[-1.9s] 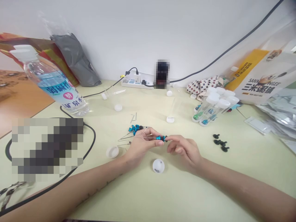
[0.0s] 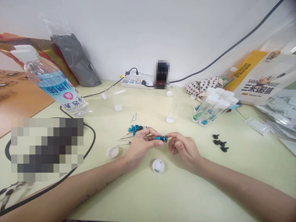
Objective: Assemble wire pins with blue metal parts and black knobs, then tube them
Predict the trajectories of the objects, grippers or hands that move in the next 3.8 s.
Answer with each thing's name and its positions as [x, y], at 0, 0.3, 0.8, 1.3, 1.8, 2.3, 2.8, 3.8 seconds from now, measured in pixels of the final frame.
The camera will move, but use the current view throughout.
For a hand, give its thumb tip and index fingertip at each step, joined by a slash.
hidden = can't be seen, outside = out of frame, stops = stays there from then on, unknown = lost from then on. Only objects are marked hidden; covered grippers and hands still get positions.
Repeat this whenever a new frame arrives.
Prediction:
left hand: [164, 143]/[160, 138] [164, 143]/[159, 138] [164, 143]/[159, 139] [164, 142]/[159, 138] [164, 142]/[159, 138] [162, 139]/[156, 136] [161, 138]/[155, 135] [164, 144]/[158, 140]
right hand: [176, 143]/[166, 138] [176, 142]/[166, 135] [176, 142]/[166, 135] [175, 142]/[165, 135] [175, 141]/[164, 134] [173, 134]/[164, 131] [173, 137]/[162, 133] [180, 139]/[174, 124]

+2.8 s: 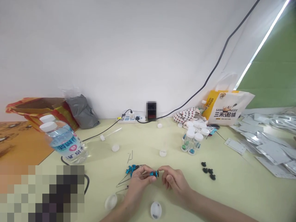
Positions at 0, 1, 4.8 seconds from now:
blue metal part with wire pin and black knob: [154, 174] [158, 179] hidden
left hand: [157, 177]/[152, 174] [160, 183]/[155, 180] unknown
right hand: [167, 175]/[158, 171] [171, 179]/[163, 167] unknown

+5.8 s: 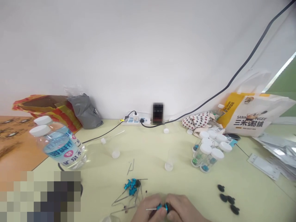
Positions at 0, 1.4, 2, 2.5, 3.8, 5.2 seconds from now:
blue metal part with wire pin and black knob: [162, 208] [165, 216] [165, 215] [165, 215] [165, 202] [174, 159]
left hand: [168, 208]/[163, 220] outside [169, 221]/outside [169, 218]/outside [167, 212]/[167, 204] [176, 169]/[172, 152]
right hand: [170, 217]/[167, 214] outside/[170, 216] outside/[169, 218] outside [171, 195]/[171, 195] [180, 156]/[172, 154]

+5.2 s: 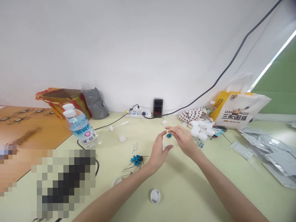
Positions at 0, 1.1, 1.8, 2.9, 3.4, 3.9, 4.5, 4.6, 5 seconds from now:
blue metal part with wire pin and black knob: [169, 135] hidden hidden hidden [168, 148] [167, 148] [164, 148] stops
clear plastic tube: [167, 141] [168, 144] [168, 144] [169, 144] [168, 146] [167, 144] [165, 145] stops
left hand: [170, 146]/[168, 134] [172, 142]/[173, 141] [171, 143]/[170, 136] [176, 147]/[173, 138] [169, 142]/[170, 134] [170, 141]/[171, 143] [168, 142]/[166, 136] stops
right hand: [173, 133]/[167, 132] [172, 133]/[172, 135] [176, 143]/[174, 142] [176, 137]/[177, 140] [169, 140]/[170, 139] [182, 129]/[179, 127] [175, 124]/[175, 119] [172, 123]/[175, 119] [174, 126]/[177, 124]

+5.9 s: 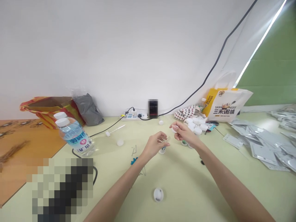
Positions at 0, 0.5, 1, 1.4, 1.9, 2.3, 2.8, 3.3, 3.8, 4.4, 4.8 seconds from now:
blue metal part with wire pin and black knob: [163, 149] [164, 148] [164, 149] [165, 149] [165, 149] [169, 142] stops
clear plastic tube: [163, 146] [163, 147] [164, 146] [165, 147] [166, 147] [169, 140] stops
white tube cap: [175, 128] [166, 137] [163, 135] [164, 139] [169, 142] [171, 131] stops
round black knob: [141, 160] [141, 160] [141, 160] [141, 160] [141, 160] [141, 160] [146, 163] [151, 166] [156, 170] [159, 172] [159, 172]
left hand: [170, 144]/[167, 140] [170, 143]/[167, 141] [166, 141]/[166, 139] [166, 143]/[166, 138] [148, 150]/[148, 152] [136, 148]/[136, 152] [145, 163]/[143, 161] [143, 163]/[140, 164] [155, 169]/[158, 170] [147, 157]/[150, 158] [150, 155]/[152, 156]
right hand: [172, 126]/[169, 129] [166, 131]/[165, 135] [171, 138]/[160, 132] [170, 141]/[159, 134] [166, 144]/[167, 132] [167, 138]/[168, 126] [165, 167]/[160, 158] [167, 165]/[161, 158] stops

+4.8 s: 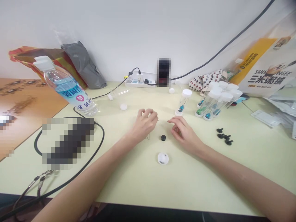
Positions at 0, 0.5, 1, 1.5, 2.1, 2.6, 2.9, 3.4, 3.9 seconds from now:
round black knob: [163, 138] [163, 138] [163, 138] [163, 138] [163, 138] [163, 138] [163, 138] [164, 138] [158, 130]
small metal hex key: hidden [170, 127] [177, 118] stops
thin wire pin: hidden hidden hidden [157, 132] [165, 132] [163, 131] [164, 131] [165, 130] [158, 122]
left hand: [155, 119]/[157, 122] [170, 127]/[171, 128] [149, 128]/[149, 132] [152, 128]/[150, 133] [165, 130]/[162, 128] [164, 130]/[162, 131] [163, 132]/[165, 133] [163, 133]/[165, 135] [159, 127]/[159, 127]
right hand: [174, 130]/[168, 123] [171, 131]/[167, 131] [177, 121]/[174, 125] stops

